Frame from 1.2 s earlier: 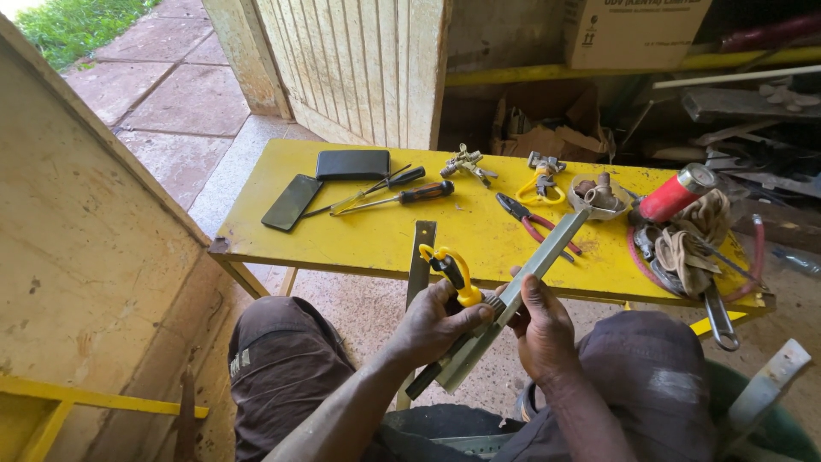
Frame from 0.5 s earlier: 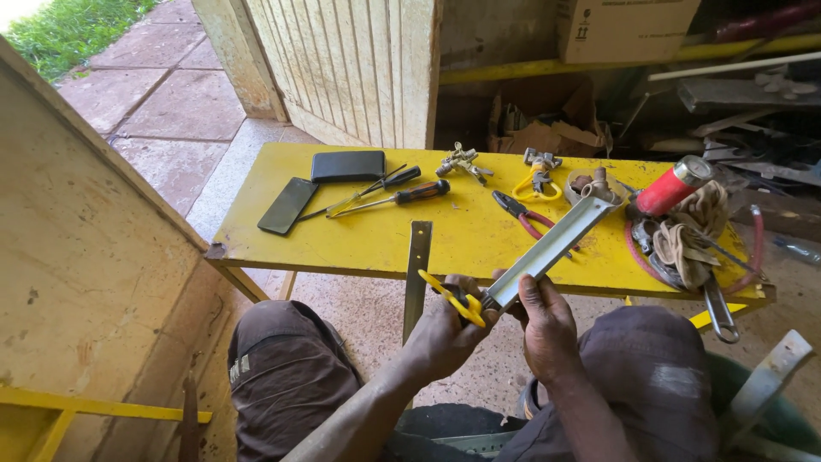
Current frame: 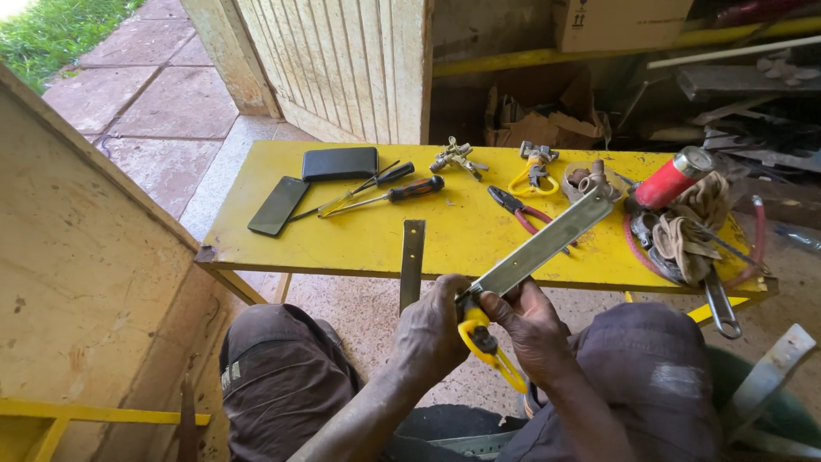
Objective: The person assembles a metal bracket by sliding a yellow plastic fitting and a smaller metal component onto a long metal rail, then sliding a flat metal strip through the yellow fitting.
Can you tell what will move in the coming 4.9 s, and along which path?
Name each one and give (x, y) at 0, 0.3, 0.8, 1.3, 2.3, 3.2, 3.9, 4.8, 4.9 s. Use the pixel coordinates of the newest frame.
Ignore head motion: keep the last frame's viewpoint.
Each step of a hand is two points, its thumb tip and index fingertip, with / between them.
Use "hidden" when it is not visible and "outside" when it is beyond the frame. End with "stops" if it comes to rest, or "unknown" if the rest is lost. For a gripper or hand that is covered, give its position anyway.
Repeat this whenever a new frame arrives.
metal rail with yellow fitting: (508, 273) (499, 277) (502, 277) (508, 294) (582, 266) (500, 254) (499, 253) (488, 254) (486, 255)
flat metal strip with holes: (409, 298) (409, 298) (409, 298) (409, 298) (430, 331) (451, 334) (443, 326) (531, 342) (541, 343)
left hand: (471, 313)/(461, 285) (468, 311)/(456, 314) (487, 333)/(474, 332) (484, 305)/(504, 340) (434, 259)/(432, 262) (443, 281)/(443, 279) (439, 263)/(439, 252) (423, 264)/(424, 253) (422, 264)/(424, 254)
right hand: (485, 295)/(486, 284) (484, 301)/(481, 280) (487, 291)/(490, 284) (505, 294)/(509, 280) (557, 245)/(571, 264) (484, 243)/(490, 274) (465, 303)/(469, 282) (586, 293)/(608, 272) (580, 280)/(611, 268)

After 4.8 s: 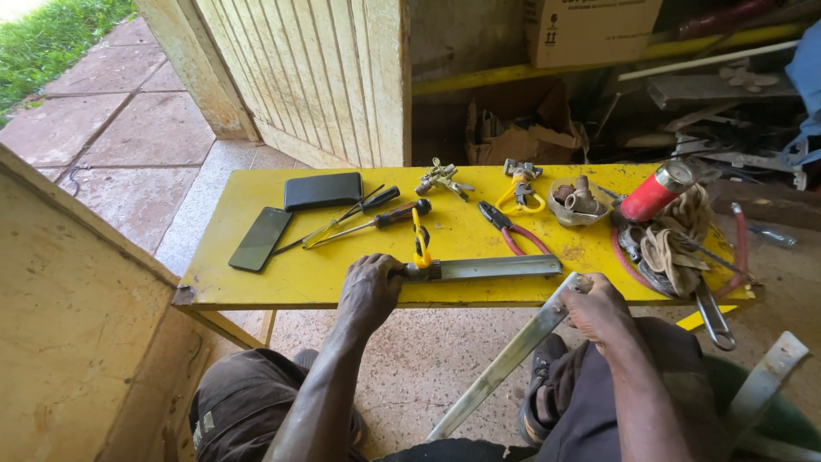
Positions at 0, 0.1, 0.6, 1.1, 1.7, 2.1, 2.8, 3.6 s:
metal rail with yellow fitting: (467, 268) (465, 270) (460, 270) (453, 272) (449, 268) stops
flat metal strip with holes: (505, 361) (512, 362) (515, 361) (510, 389) (425, 344) stops
left hand: (403, 282)/(404, 272) (403, 283)/(404, 272) (402, 284)/(402, 271) (417, 286)/(414, 261) (411, 282)/(404, 261) (413, 277)/(407, 260) (419, 276)/(411, 266) (417, 270)/(411, 263)
right hand: (563, 302)/(583, 279) (556, 290)/(586, 276) (578, 301)/(585, 280) (560, 283)/(577, 247) (485, 276)/(486, 251) stops

